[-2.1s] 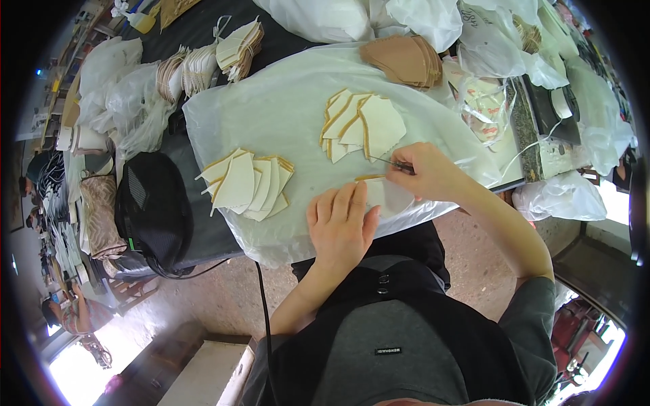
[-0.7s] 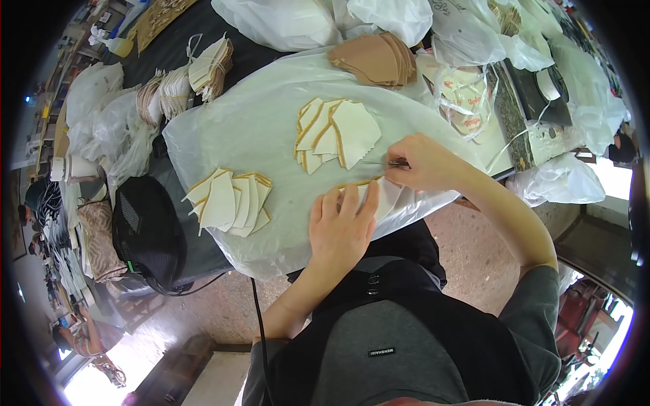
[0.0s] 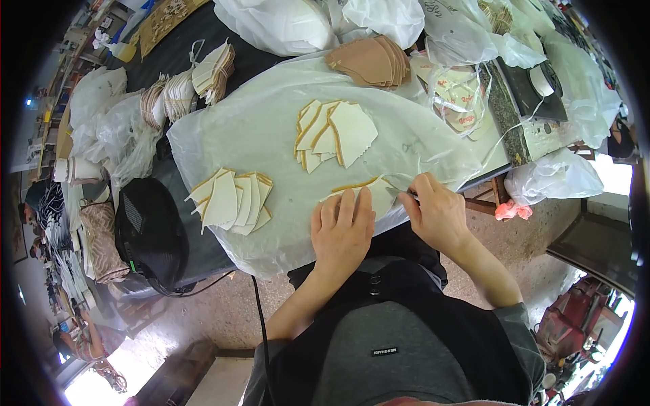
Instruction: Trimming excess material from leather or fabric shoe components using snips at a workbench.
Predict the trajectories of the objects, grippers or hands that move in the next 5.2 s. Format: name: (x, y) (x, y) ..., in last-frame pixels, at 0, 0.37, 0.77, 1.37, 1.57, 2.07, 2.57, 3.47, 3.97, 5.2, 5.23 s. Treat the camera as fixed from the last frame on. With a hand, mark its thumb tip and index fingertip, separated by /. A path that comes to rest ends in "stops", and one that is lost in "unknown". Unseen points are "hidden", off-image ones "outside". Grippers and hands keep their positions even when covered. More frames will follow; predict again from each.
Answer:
metal thread snips: (408, 193) (388, 179) (422, 164) (398, 188) (378, 195) (383, 205) (439, 201) (479, 187) (442, 228) (402, 181) (398, 183)
cream leather shoe piece: (366, 198) (364, 199) (353, 205) (350, 214) (339, 223) (341, 227) (228, 210) (220, 205) stops
cream leather shoe piece: (353, 133) (353, 133) (353, 133) (353, 133) (353, 133) (353, 133) (353, 133) (358, 118) (361, 195) (356, 206) (357, 206)
thin white tape strip: (495, 147) (495, 147) (495, 147) (495, 147) (495, 147) (495, 147) (483, 161) (499, 143) (539, 157) (502, 170) (503, 168)
left hand: (367, 214)/(366, 190) (366, 215)/(365, 191) (336, 227)/(332, 199) (316, 229)/(304, 207) (336, 222)/(338, 207) (335, 222)/(340, 212) (225, 208)/(206, 202) (352, 142)/(351, 122) (358, 225)/(361, 199) (355, 216)/(352, 199) (352, 213)/(347, 197)
right hand: (401, 194)/(415, 191) (387, 184)/(403, 182) (400, 177)/(415, 154) (372, 208)/(370, 197) (368, 208)/(363, 200) (370, 211)/(377, 202) (416, 199)/(417, 195) (474, 187)/(475, 176) (436, 230)/(432, 224) (383, 197)/(385, 198) (379, 200)/(381, 201)

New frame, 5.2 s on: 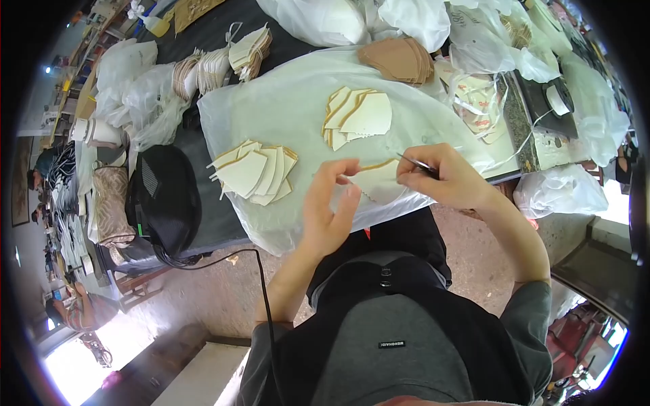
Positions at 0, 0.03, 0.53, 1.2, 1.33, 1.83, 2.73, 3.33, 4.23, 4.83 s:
metal thread snips: (421, 166) (417, 168) (373, 152) (391, 143) (391, 144) (388, 152) (403, 143) (424, 119) (415, 158) (398, 174)
cream leather shoe piece: (378, 182) (379, 181) (381, 186) (381, 183) (382, 183) (382, 185) (383, 180) (387, 180) (384, 180) (298, 156)
left hand: (374, 196)/(373, 179) (371, 192)/(368, 177) (370, 210)/(365, 190) (368, 202)/(357, 181) (368, 198)/(358, 176) (376, 200)/(369, 174) (390, 194)/(392, 167) (389, 199)/(389, 172) (389, 200)/(386, 174) (342, 152)/(323, 128)
right hand: (402, 179)/(404, 180) (398, 182)/(400, 184) (362, 172)/(369, 172) (386, 163)/(393, 167) (387, 162)/(394, 166) (391, 168)/(398, 168) (402, 158)/(411, 161) (418, 130)/(427, 115) (408, 164)/(419, 148) (398, 178)/(395, 169)

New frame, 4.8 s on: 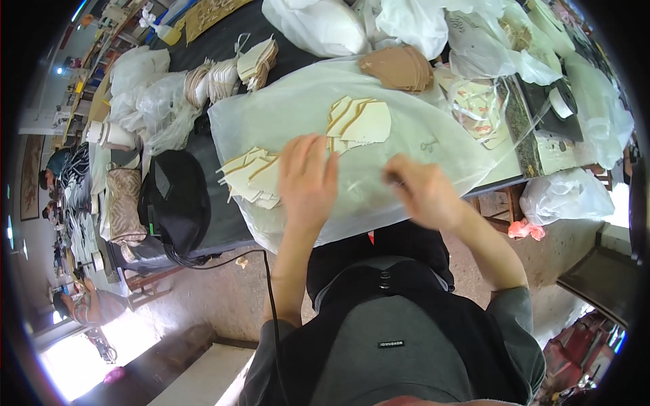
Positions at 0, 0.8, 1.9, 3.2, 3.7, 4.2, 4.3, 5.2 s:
metal thread snips: (394, 180) (456, 160) (376, 169) (410, 170) (413, 168) (414, 171) (412, 171) (420, 163)
cream leather shoe piece: (301, 162) (277, 175) stops
cream leather shoe piece: (369, 123) (356, 130) (385, 201) (390, 196) (394, 196) stops
thin white tape strip: (511, 150) (524, 172) (494, 157) (503, 156) stops
left hand: (341, 159)/(323, 136) (368, 137)/(357, 120) (373, 209)/(368, 192) (392, 203)/(391, 181) (387, 205)/(386, 181) (384, 207)/(391, 183) (384, 209)/(394, 184) (391, 207)/(407, 180)
right hand: (394, 184)/(390, 175) (427, 168)/(428, 170) (371, 183)/(377, 182) (406, 176)/(413, 175) (412, 180)/(418, 184) (411, 182)/(420, 187) (411, 179)/(419, 182) (418, 175)/(421, 178)

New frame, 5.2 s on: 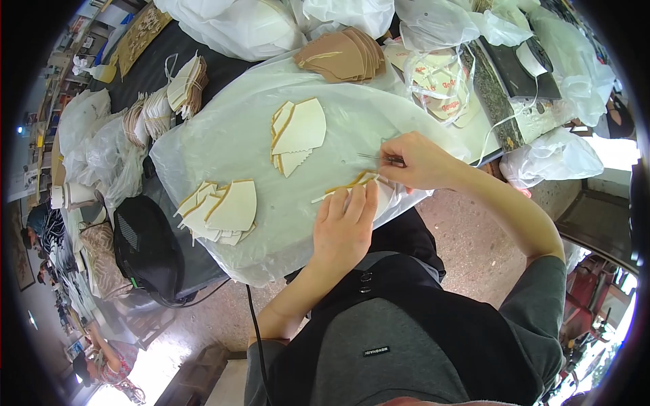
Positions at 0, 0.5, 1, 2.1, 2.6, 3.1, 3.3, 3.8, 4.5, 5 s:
metal thread snips: (386, 158) (406, 184) (385, 178) (389, 171) (413, 174) (383, 243) (363, 205) (332, 174) (358, 160) (360, 166)
cream leather shoe piece: (364, 198) (362, 197) (359, 197) (270, 164) (235, 195) stops
cream leather shoe piece: (363, 180) (364, 184) (362, 183) (332, 233) (332, 233) (332, 233) (332, 233) (343, 216) stops
thin white tape strip: (485, 141) (493, 147) (493, 147) (493, 147) (491, 137) (488, 178) (484, 157) (480, 133) (476, 129) (484, 125)
left hand: (362, 212)/(373, 182) (362, 216)/(364, 192) (361, 215)/(363, 191) (246, 190)/(247, 177) (352, 235)/(342, 215) (351, 258)/(346, 256) (317, 237)/(310, 233) (346, 230)/(339, 210) (344, 220)/(326, 200) (345, 217)/(330, 192)
right hand: (386, 172)/(390, 174) (398, 192)/(414, 179) (382, 184)/(397, 177) (374, 182)/(388, 146) (402, 175)/(410, 167) (373, 259)/(373, 257) (341, 227)/(340, 226) (325, 190)/(334, 185) (354, 180)/(365, 184) (361, 183)/(370, 187)

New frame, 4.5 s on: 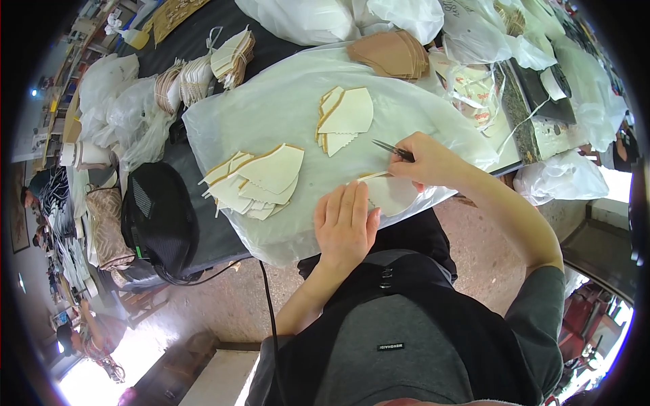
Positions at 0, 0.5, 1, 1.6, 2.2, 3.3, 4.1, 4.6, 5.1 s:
metal thread snips: (398, 152) (399, 157) (392, 163) (404, 165) (411, 158) (415, 178) (432, 173) (414, 253) (443, 168)
cream leather shoe piece: (390, 193) (389, 194) (390, 193) (394, 192) (396, 190) (387, 193) (237, 168) stops
cream leather shoe piece: (349, 112) (349, 112) (349, 112) (349, 112) (349, 112) (349, 112) (349, 112) (336, 112) hidden
thin white tape strip: (509, 136) (515, 134) (513, 134) (514, 134) (511, 134) (513, 139) (513, 139) (563, 152) (553, 155)
left hand: (377, 208)/(364, 185) (378, 205)/(368, 179) (391, 205)/(385, 179) (385, 205)/(394, 178) (387, 205)/(399, 177) (387, 210)/(389, 187) (267, 196)/(247, 171) (339, 117)/(330, 120) (349, 149)/(347, 138)
right hand: (393, 170)/(401, 175) (398, 174)/(405, 180) (397, 177)/(407, 178) (407, 177)/(415, 180) (416, 172)/(423, 176) (410, 184)/(427, 182) (433, 172)/(435, 162) (417, 231)/(406, 221) (423, 184)/(421, 187)

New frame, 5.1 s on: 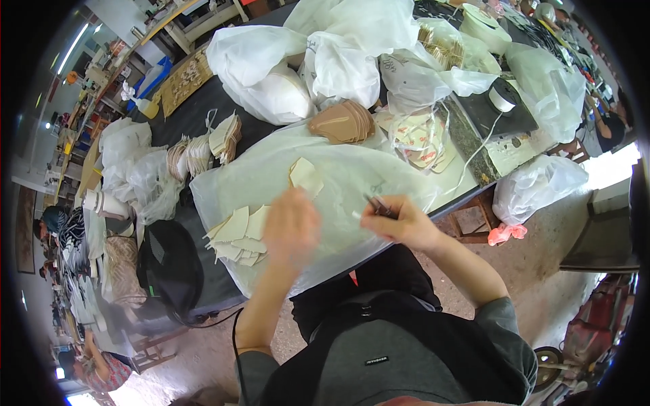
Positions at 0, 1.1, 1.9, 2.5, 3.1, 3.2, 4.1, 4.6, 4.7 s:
metal thread snips: (380, 207) (344, 213) (365, 207) (379, 206) (383, 198) (383, 198) (388, 214) (397, 198) (402, 191)
cream leather shoe piece: hidden (351, 238) (362, 234) (363, 233) (365, 229) (365, 229) (356, 225) (350, 224) (273, 218)
thin white tape strip: (467, 164) (458, 153) (465, 154) (469, 151) (467, 156) stops
left hand: (308, 205)/(305, 196) (351, 246)/(341, 229) (358, 243)/(347, 220) (366, 241)/(359, 218) (373, 240)/(370, 215) (373, 240)/(370, 214) unknown
right hand: (364, 223)/(365, 226) (345, 218)/(352, 224) (366, 216)/(372, 219) (378, 213)/(385, 217) (383, 207)/(389, 209) (382, 206)/(388, 208) (386, 216)/(398, 213) (389, 203)/(398, 192) (400, 200)/(408, 190)

